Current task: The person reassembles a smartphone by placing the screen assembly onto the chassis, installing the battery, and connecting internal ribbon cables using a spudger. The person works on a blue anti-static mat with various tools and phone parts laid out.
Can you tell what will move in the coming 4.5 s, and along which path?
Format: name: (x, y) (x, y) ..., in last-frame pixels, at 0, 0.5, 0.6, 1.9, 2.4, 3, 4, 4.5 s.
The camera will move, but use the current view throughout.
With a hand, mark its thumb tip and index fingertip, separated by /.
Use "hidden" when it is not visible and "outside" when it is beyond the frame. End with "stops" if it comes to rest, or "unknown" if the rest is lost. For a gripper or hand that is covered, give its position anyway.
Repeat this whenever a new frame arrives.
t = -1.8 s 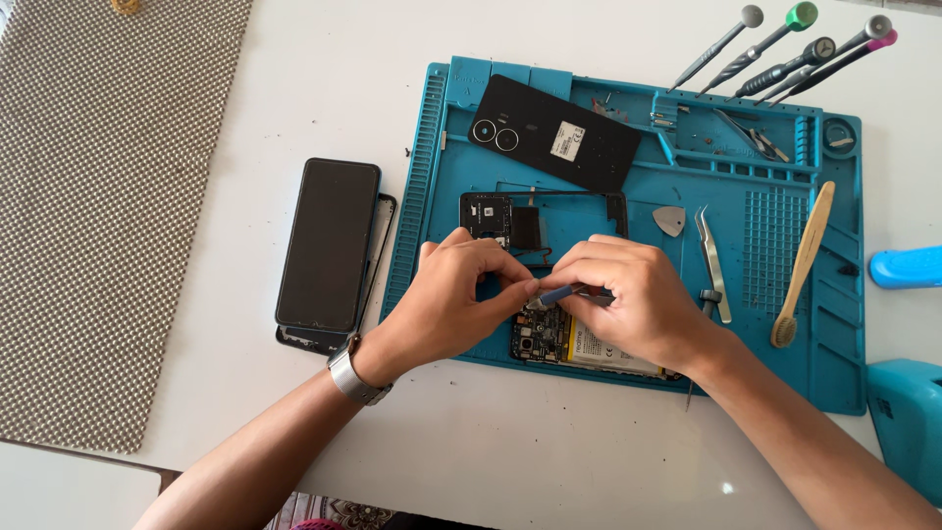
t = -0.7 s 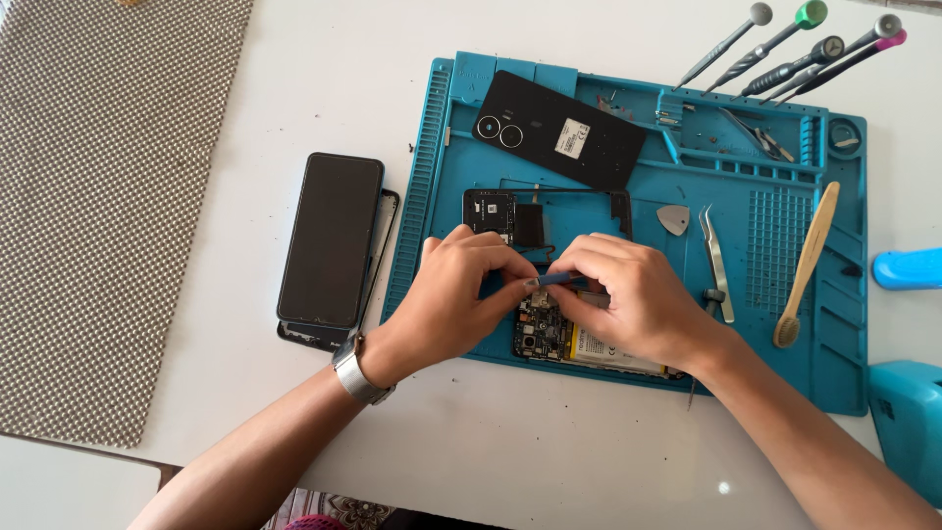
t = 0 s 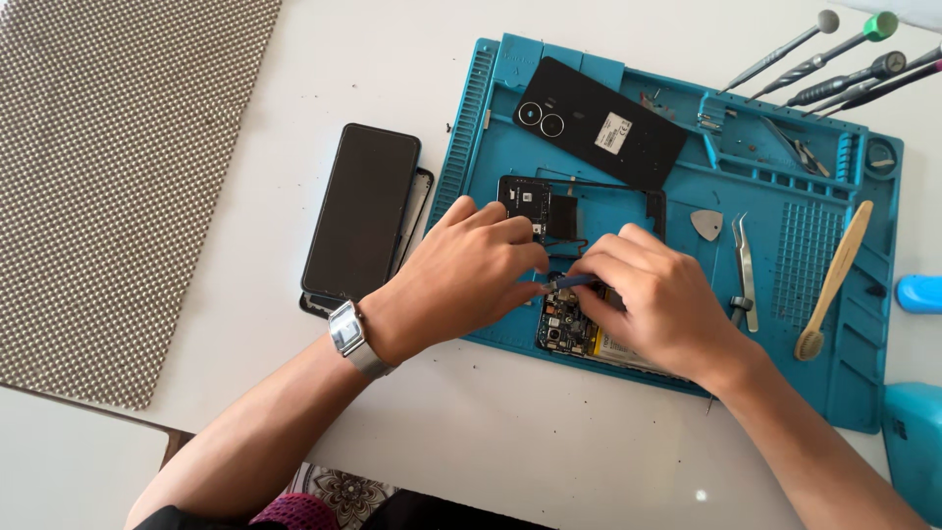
blue spudger: (580, 280) (570, 279) (568, 281) (591, 263) (595, 271) (599, 276) (590, 278) (585, 277)
left hand: (536, 298)/(536, 270) (548, 303)/(542, 272) (548, 302)/(541, 273) (554, 289)/(552, 272) (553, 275)/(552, 267) (529, 273)/(530, 267) (541, 299)/(545, 277) (546, 298)/(539, 275)
right hand: (582, 296)/(582, 278) (576, 293)/(574, 272) (577, 294)/(573, 272) (573, 287)/(583, 259) (581, 289)/(585, 271) (583, 291)/(587, 280) (576, 292)/(573, 277) (572, 292)/(574, 275)

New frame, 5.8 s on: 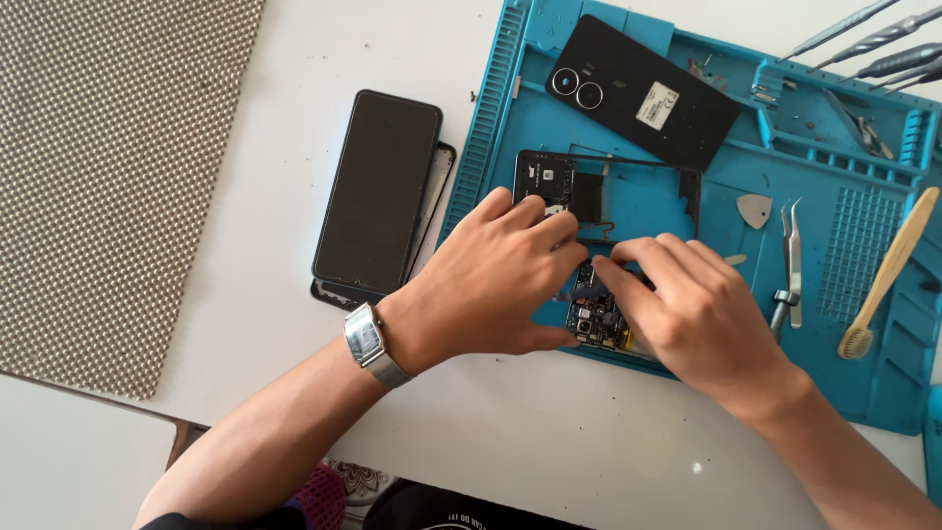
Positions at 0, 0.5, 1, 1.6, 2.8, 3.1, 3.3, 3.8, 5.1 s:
blue spudger: (599, 291) (596, 301) (617, 292) (639, 267) (651, 242) (649, 238) (648, 238) (652, 241) (635, 241)
open phone chassis with battery: (634, 327) (640, 321) (653, 312) (657, 306) (659, 295) stops
left hand: (564, 343)/(566, 258) (565, 346)/(565, 255) (567, 336)/(582, 270) (584, 334)/(579, 266) (615, 302)/(600, 234) (595, 245)/(591, 229) (586, 235)/(593, 225) (594, 250)/(601, 229) (610, 246)/(594, 241)
right hand: (619, 287)/(604, 262) (627, 299)/(607, 265) (621, 288)/(609, 261) (635, 282)/(627, 249) (633, 259)/(643, 243) (635, 257)/(642, 244) (636, 259)/(643, 243) (635, 259)/(644, 242) (627, 263)/(638, 246)

